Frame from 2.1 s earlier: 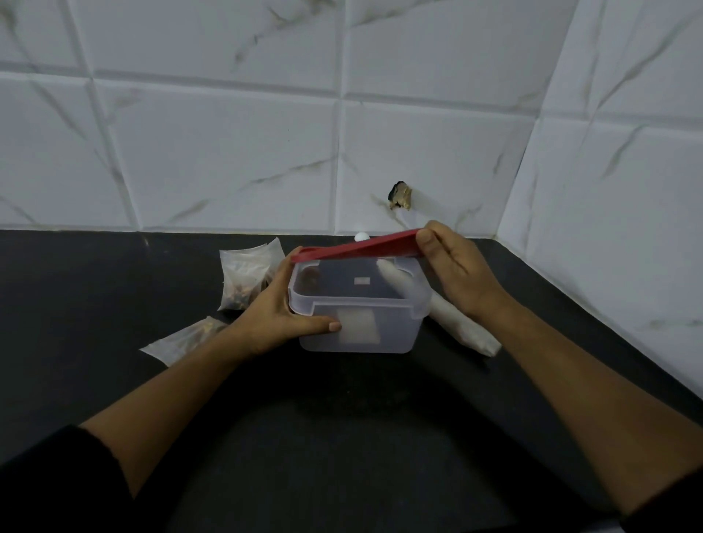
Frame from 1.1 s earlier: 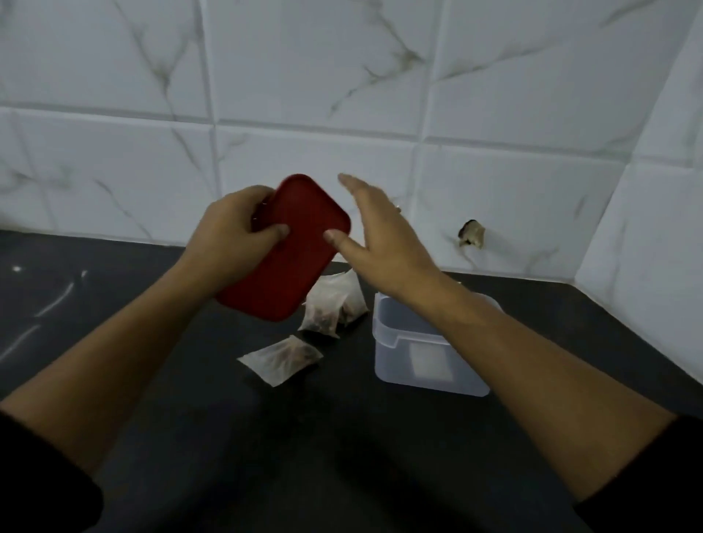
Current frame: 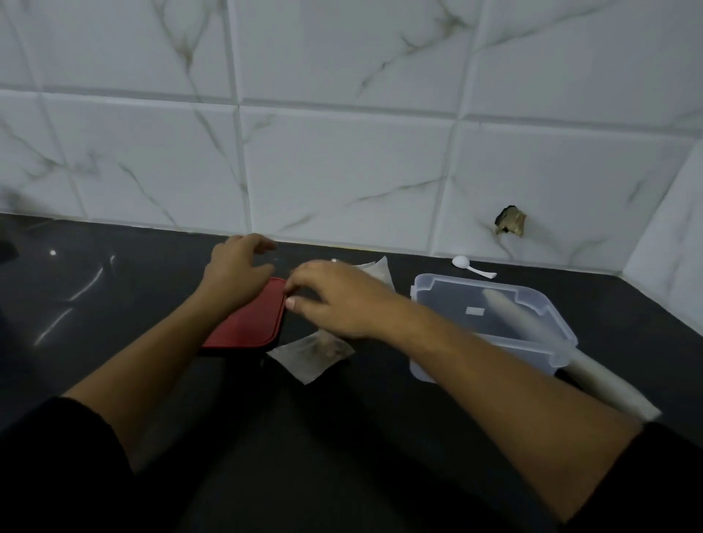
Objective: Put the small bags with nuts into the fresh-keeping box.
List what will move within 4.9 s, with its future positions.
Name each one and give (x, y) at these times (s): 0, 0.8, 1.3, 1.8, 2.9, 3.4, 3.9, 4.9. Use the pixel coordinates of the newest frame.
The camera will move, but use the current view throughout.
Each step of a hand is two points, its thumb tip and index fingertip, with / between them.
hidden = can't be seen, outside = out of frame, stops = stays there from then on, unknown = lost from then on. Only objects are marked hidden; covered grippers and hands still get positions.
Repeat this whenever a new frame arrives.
red plastic lid: (248, 315) hidden hidden hidden (271, 317) stops
long translucent bag of nuts: (571, 358) (571, 358) (568, 353) (584, 278) (488, 332) (495, 340) (507, 350) (507, 350)
small bag of nuts: (312, 355) (312, 355) (312, 355) (312, 355) (312, 355) (312, 355) (311, 353) (397, 244)
left hand: (268, 269)/(275, 247) (539, 300)/(556, 294) (518, 309)/(520, 307) (521, 248)/(510, 240) (436, 302)/(435, 309) (452, 307)/(462, 313) (322, 345)/(325, 330) (400, 274)/(397, 263)
right hand: (286, 300)/(285, 292) (582, 357)/(584, 342) (573, 364)/(581, 362) (588, 299)/(619, 304) (500, 320)/(496, 316) (501, 326)/(491, 325) (374, 302)/(373, 291) (417, 233)/(409, 245)

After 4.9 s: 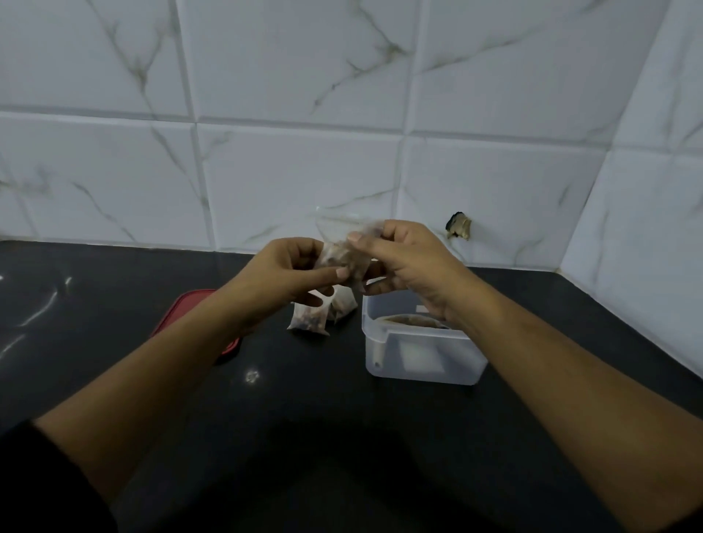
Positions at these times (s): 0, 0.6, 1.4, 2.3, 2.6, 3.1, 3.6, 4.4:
small bag of nuts: (346, 251) (391, 252) hidden hidden hidden hidden hidden hidden
small bag of nuts: (311, 315) (311, 315) (311, 315) (332, 260) (392, 248) (432, 299) (442, 331) (428, 338)
left hand: (345, 277)/(343, 268) (378, 264)/(375, 262) (314, 273)/(314, 273) (320, 233)/(318, 238) (381, 230)/(378, 230) (395, 283)/(403, 265) (415, 316)/(410, 318) (400, 314)/(410, 329)
right hand: (358, 240)/(353, 250) (390, 252)/(392, 252) (411, 320)/(421, 313) (371, 263)/(375, 244) (389, 258)/(385, 247) (438, 313)/(436, 303) (437, 309)/(438, 297) (446, 330)/(434, 332)

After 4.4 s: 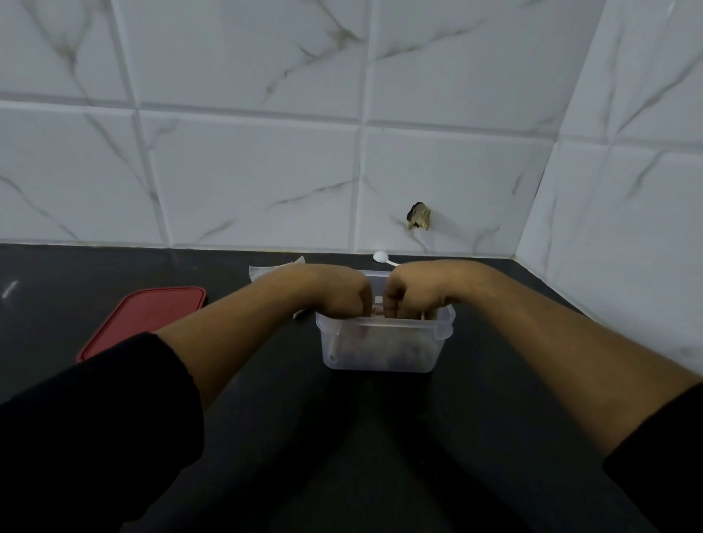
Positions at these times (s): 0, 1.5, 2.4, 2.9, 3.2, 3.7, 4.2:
small bag of nuts: (265, 273) (346, 256) (357, 325) (357, 326) hidden hidden hidden
small bag of nuts: hidden (269, 295) (271, 292) (325, 230) (382, 282) (383, 312) (379, 315)
left hand: (355, 305)/(367, 319) (305, 223)/(304, 216) (266, 293)/(255, 282) (318, 212)/(316, 216) (310, 239)/(310, 244) (310, 251)/(310, 254) (350, 305)/(370, 324)
right hand: (402, 319)/(390, 321) (360, 263)/(360, 256) (339, 312)/(347, 331) (331, 244)/(334, 228) (398, 299)/(395, 286) (395, 296)/(396, 277) (395, 317)/(389, 312)

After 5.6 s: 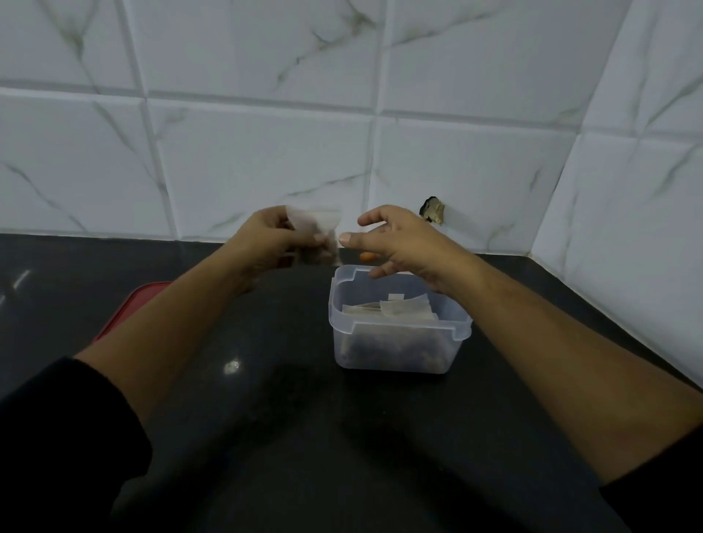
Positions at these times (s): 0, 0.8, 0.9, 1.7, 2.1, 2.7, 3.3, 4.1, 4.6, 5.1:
red plastic lid: (137, 306) (137, 306) (137, 306) (137, 306) (107, 332) (142, 266) (375, 260) (425, 308) (410, 295) (405, 295)
small bag of nuts: (314, 235) (391, 294) (386, 301) hidden hidden hidden hidden hidden hidden hidden
left hand: (324, 239)/(321, 230) (369, 273)/(367, 264) (370, 282)/(368, 271) (275, 262)/(288, 243) (129, 324)/(130, 296) (148, 260)/(126, 249) (268, 200)/(317, 241) (340, 275)/(344, 270) (345, 261)/(350, 265) (371, 238)/(357, 212)
right hand: (344, 239)/(356, 227) (398, 293)/(397, 288) (393, 305)/(397, 293) (315, 254)/(318, 250) (192, 328)/(211, 342) (220, 282)/(224, 263) (441, 266)/(421, 247) (455, 280)/(450, 281) (446, 271)/(434, 278) (447, 267)/(439, 276)

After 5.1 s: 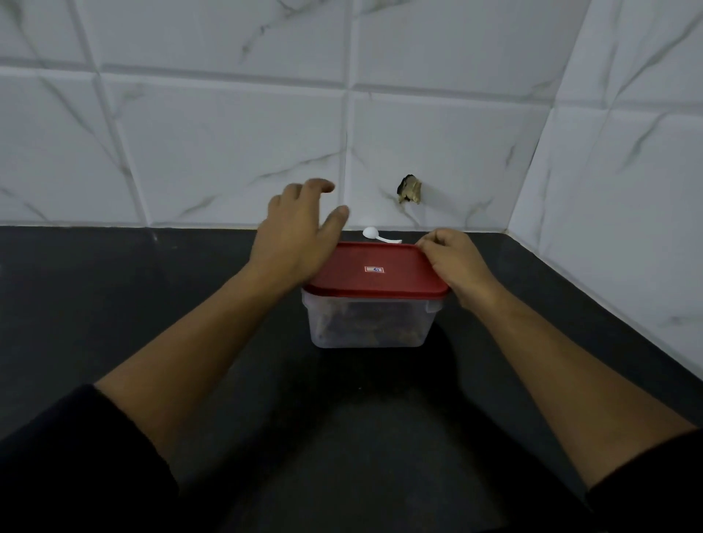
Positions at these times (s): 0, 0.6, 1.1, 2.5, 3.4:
red plastic lid: (373, 269) (373, 270) (344, 240) (317, 199) (317, 190)
clear plastic box: (371, 308) (371, 308) (345, 271) (316, 220) (317, 203)
small white plastic spoon: (380, 236) (380, 236) hidden (367, 231) (367, 230)
left hand: (343, 215)/(328, 189) (337, 243)/(313, 239) (317, 235)/(294, 236) (303, 219)/(284, 198) (304, 210)/(276, 189)
right hand: (422, 243)/(414, 253) (426, 228)/(425, 248) (386, 236)/(380, 233) (374, 240)/(376, 241) (368, 208)/(358, 211)

